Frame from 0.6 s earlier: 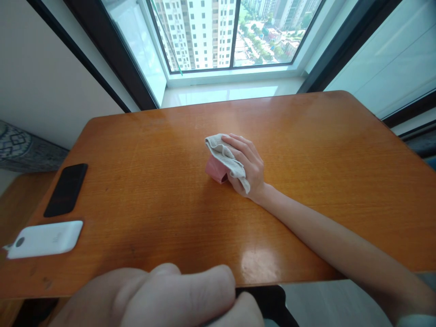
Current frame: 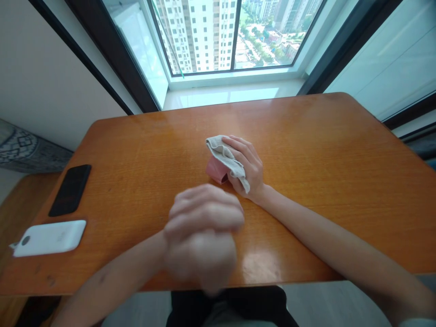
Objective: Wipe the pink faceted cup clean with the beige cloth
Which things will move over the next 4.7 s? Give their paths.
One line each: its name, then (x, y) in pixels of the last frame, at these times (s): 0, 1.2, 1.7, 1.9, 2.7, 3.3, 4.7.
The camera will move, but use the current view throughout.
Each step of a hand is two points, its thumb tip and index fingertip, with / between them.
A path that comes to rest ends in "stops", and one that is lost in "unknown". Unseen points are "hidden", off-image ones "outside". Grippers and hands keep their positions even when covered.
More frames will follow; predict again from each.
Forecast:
pink faceted cup: (218, 169) (221, 162) (222, 161) (216, 166) (222, 171) (225, 166) hidden
beige cloth: (228, 159) (237, 148) (242, 146) (228, 159) (232, 160) (242, 148) (222, 167)
right hand: (228, 174)/(221, 149) (236, 157)/(226, 140) (241, 150)/(229, 137) (225, 172)/(218, 148) (230, 171)/(224, 149) (242, 149)/(230, 145) (221, 184)/(212, 162)

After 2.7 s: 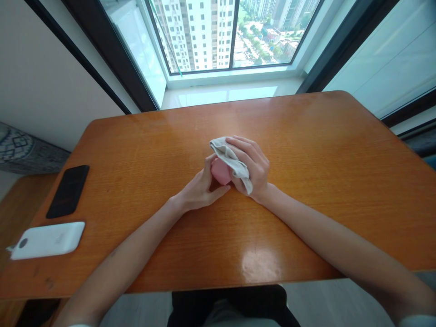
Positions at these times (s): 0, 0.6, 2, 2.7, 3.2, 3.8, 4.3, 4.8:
beige cloth: (231, 160) (241, 148) (221, 167) (239, 148) (233, 152) (241, 147) stops
left hand: (230, 188)/(224, 157) (231, 183)/(221, 154) (226, 183)/(219, 165) (227, 180)/(218, 153) (227, 181)/(218, 156) (229, 180)/(218, 152) stops
right hand: (229, 171)/(223, 148) (241, 148)/(229, 144) (220, 184)/(212, 162) (238, 154)/(225, 142) (233, 162)/(221, 147) (240, 154)/(228, 139) stops

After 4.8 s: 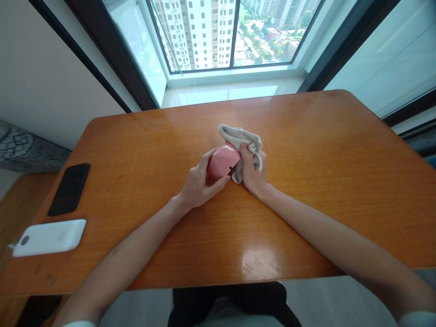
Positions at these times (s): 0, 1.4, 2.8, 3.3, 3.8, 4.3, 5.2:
pink faceted cup: (223, 162) (213, 175) (223, 161) stops
beige cloth: (242, 144) (223, 163) (243, 144) stops
left hand: (229, 178)/(219, 150) (230, 181)/(221, 164) (228, 176)/(218, 152) stops
right hand: (240, 152)/(229, 137) (220, 175)/(214, 154) (244, 148)/(229, 139) (242, 150)/(228, 139) (236, 156)/(226, 140) (240, 153)/(228, 139) (238, 152)/(228, 137)

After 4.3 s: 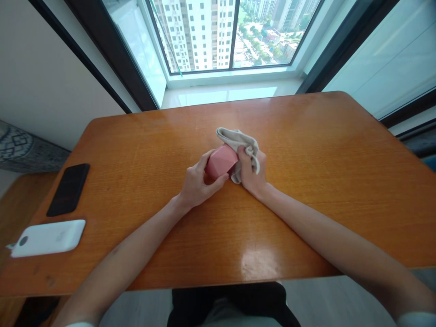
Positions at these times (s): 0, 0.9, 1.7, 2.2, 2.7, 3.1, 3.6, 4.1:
pink faceted cup: (221, 162) (222, 162) (214, 171) (209, 176) (209, 176) (209, 176) (226, 163) (222, 174)
beige cloth: (240, 146) (241, 146) (219, 166) (220, 165) (218, 166) (221, 165) (243, 146) (230, 161)
right hand: (240, 154)/(228, 139) (238, 153)/(228, 137) (218, 183)/(209, 162) (219, 180)/(210, 159) (218, 181)/(209, 161) (223, 178)/(213, 158) (245, 146)/(232, 145) (228, 169)/(218, 153)

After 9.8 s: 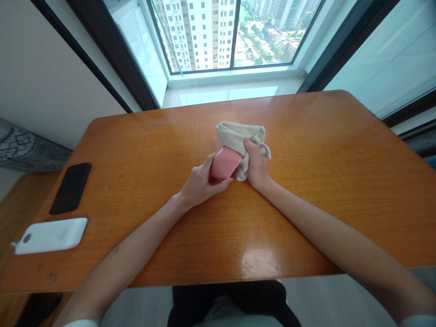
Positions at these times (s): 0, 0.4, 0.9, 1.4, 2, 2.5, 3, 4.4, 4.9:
pink faceted cup: (225, 163) (225, 161) (222, 159) (221, 159) (214, 166) (213, 170) (212, 174) (222, 161) (224, 159)
beige cloth: (242, 143) (241, 142) (238, 143) (238, 145) (226, 157) (219, 166) (219, 161) (238, 146) (243, 146)
left hand: (230, 179)/(222, 155) (228, 178)/(221, 155) (224, 176)/(216, 154) (221, 175)/(215, 153) (225, 177)/(217, 157) (222, 177)/(220, 177) (230, 183)/(218, 171) (228, 176)/(219, 155) (227, 175)/(218, 155)
right hand: (246, 138)/(239, 151) (245, 137)/(242, 146) (239, 137)/(237, 150) (235, 148)/(231, 141) (222, 171)/(213, 145) (212, 186)/(199, 167) (213, 181)/(206, 158) (240, 143)/(229, 145) (247, 136)/(235, 144)

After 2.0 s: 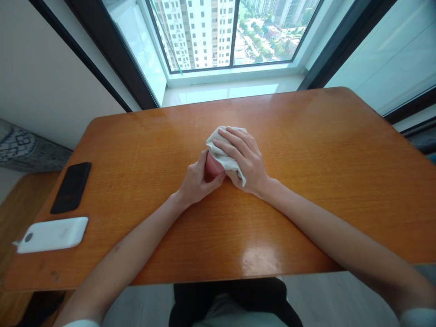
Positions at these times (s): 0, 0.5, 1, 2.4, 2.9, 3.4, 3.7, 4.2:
pink faceted cup: (214, 164) (213, 169) (212, 173) (223, 159) (224, 157) (218, 166) (214, 171) (221, 161)
beige cloth: (226, 155) (219, 165) (219, 159) (238, 144) (243, 144) (218, 165) (221, 159) (238, 147)
left hand: (225, 175)/(217, 156) (222, 176)/(221, 176) (230, 181)/(218, 169) (228, 174)/(219, 154) (228, 174)/(218, 153) (227, 175)/(218, 172) (226, 175)/(219, 168) (228, 174)/(219, 152)
right hand: (222, 170)/(212, 144) (212, 185)/(199, 166) (213, 180)/(206, 157) (240, 141)/(229, 144) (247, 134)/(235, 143) (219, 186)/(205, 165) (222, 171)/(212, 152) (241, 147)/(228, 141)

